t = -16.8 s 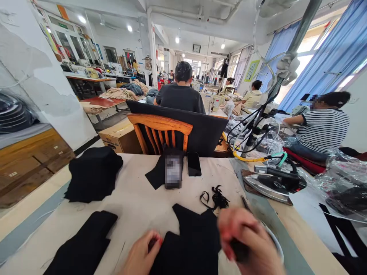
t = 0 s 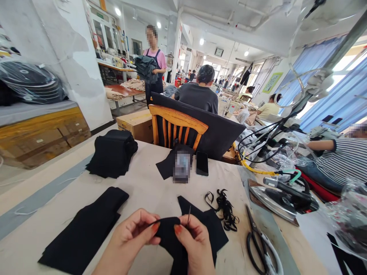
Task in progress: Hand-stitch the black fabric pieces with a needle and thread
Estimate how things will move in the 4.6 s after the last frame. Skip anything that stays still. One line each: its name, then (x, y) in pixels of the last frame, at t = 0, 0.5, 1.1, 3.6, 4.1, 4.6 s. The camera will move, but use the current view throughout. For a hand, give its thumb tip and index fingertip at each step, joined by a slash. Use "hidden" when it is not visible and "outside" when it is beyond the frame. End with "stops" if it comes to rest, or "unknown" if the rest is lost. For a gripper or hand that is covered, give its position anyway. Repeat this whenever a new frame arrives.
black fabric piece: (171, 238) (163, 249) (160, 253) hidden hidden (146, 253)
metal needle: (189, 215) (178, 222) (168, 236) hidden hidden hidden
left hand: (161, 224)/(157, 230) (165, 232)/(170, 232) (160, 238)/(166, 237) unknown
right hand: (176, 226)/(173, 230) (180, 229)/(172, 235) (181, 231)/(176, 239) unknown

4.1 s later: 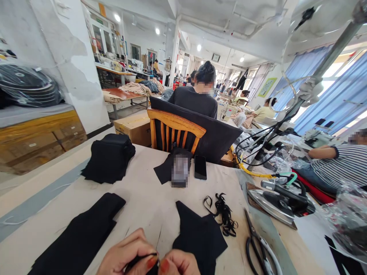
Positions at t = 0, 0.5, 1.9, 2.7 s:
black fabric piece: hidden (144, 263) (152, 259) (147, 266)
metal needle: hidden hidden (180, 223) (167, 243)

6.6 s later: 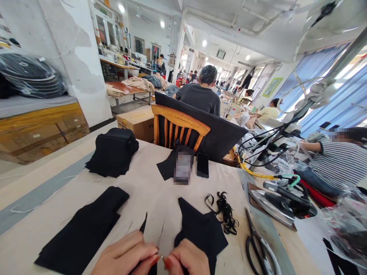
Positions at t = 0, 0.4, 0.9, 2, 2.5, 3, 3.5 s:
black fabric piece: hidden hidden (162, 253) (165, 249) (155, 264) (153, 261) (153, 244)
metal needle: hidden hidden (185, 229) (187, 220) (159, 238) hidden hidden

